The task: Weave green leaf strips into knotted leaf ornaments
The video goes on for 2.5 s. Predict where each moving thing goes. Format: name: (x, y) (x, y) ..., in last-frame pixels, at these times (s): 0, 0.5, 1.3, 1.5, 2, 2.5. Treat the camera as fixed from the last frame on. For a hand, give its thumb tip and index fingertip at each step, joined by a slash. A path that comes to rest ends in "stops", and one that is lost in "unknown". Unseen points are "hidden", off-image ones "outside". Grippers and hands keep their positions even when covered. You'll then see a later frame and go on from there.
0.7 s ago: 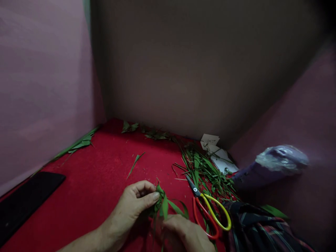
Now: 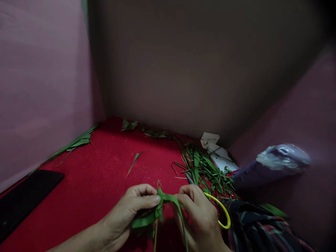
woven green leaf ornament: (159, 208) (158, 210) (169, 212) (169, 216) (169, 221) (169, 224)
left hand: (162, 200)/(156, 200) (162, 202)/(156, 206) (166, 215)/(168, 220) (164, 220)/(173, 220) (162, 229)/(170, 224) (158, 241)/(169, 231)
right hand: (179, 206)/(172, 204) (174, 205)/(170, 210) (176, 203)/(169, 205) (174, 208)/(174, 212) (178, 215)/(178, 224) (179, 222)/(173, 228)

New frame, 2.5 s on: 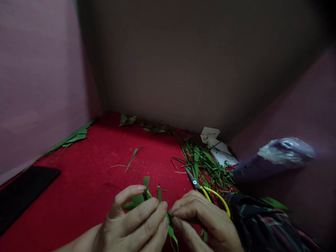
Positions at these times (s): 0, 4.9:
left hand: (157, 239)/(168, 227) (153, 226)/(169, 228)

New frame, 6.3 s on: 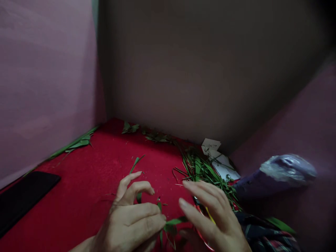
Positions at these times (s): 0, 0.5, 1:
woven green leaf ornament: (167, 225) (160, 211) (165, 221)
left hand: (162, 223)/(168, 226) (150, 210)/(160, 210) (161, 220)/(167, 220)
right hand: (190, 221)/(182, 204) (194, 213)/(184, 208) (183, 227)/(175, 232)

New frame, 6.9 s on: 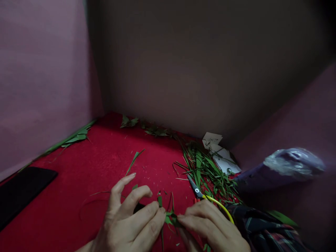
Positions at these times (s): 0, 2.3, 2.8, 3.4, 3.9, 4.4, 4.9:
woven green leaf ornament: (167, 218) (164, 211) (165, 212) (166, 216) (168, 215) (166, 215) (168, 217)
left hand: (160, 216)/(168, 212) (157, 213)/(162, 208) (158, 214)/(164, 212) (159, 212)/(165, 220) (161, 213)/(169, 218) (158, 211)/(172, 215) (162, 215)/(172, 215)

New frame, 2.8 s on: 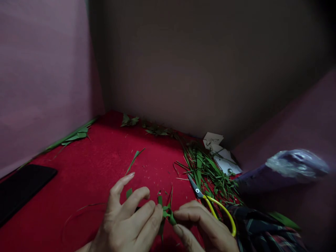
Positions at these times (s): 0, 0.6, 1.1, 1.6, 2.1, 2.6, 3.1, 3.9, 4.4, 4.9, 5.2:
woven green leaf ornament: (165, 212) (166, 216) (169, 215) (166, 216) (169, 217) (171, 229) (172, 233) (170, 224) (165, 211) (165, 213) (165, 214)
left hand: (158, 214)/(165, 213) (159, 212)/(166, 221) (161, 213)/(169, 219) (159, 211)/(173, 215) (163, 215)/(173, 216) (151, 229)/(168, 227) (152, 230)/(169, 229) (159, 219)/(172, 224) (162, 210)/(165, 218) (168, 212)/(168, 222) (166, 211)/(166, 222)
right hand: (177, 225)/(173, 220) (174, 227)/(171, 209) (166, 221)/(170, 235) (178, 224)/(174, 233) (176, 222)/(168, 222) (185, 241)/(173, 222) (182, 241)/(170, 230) (175, 231)/(171, 235) (172, 216)/(168, 220) (173, 219)/(175, 232) (173, 220)/(177, 232)

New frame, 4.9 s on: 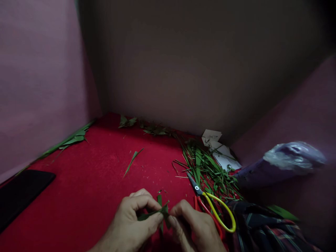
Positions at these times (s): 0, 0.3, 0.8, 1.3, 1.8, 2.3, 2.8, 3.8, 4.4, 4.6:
woven green leaf ornament: (163, 212) (163, 212) (163, 211) (164, 212) (164, 214) (160, 225) (158, 229) (161, 224) stops
left hand: (165, 211)/(165, 220) (164, 210)/(164, 221) (165, 212)/(164, 222) (165, 215)/(164, 223) (168, 217)/(170, 217) (167, 213)/(164, 222) (163, 203)/(156, 225) (168, 217)/(160, 219) (166, 215)/(168, 220) (165, 212)/(168, 215)
right hand: (170, 217)/(173, 230) (171, 218)/(175, 230) (167, 218)/(172, 229) (169, 218)/(168, 222) (171, 217)/(170, 226) (170, 220)/(169, 228) (171, 220)/(170, 231) stops

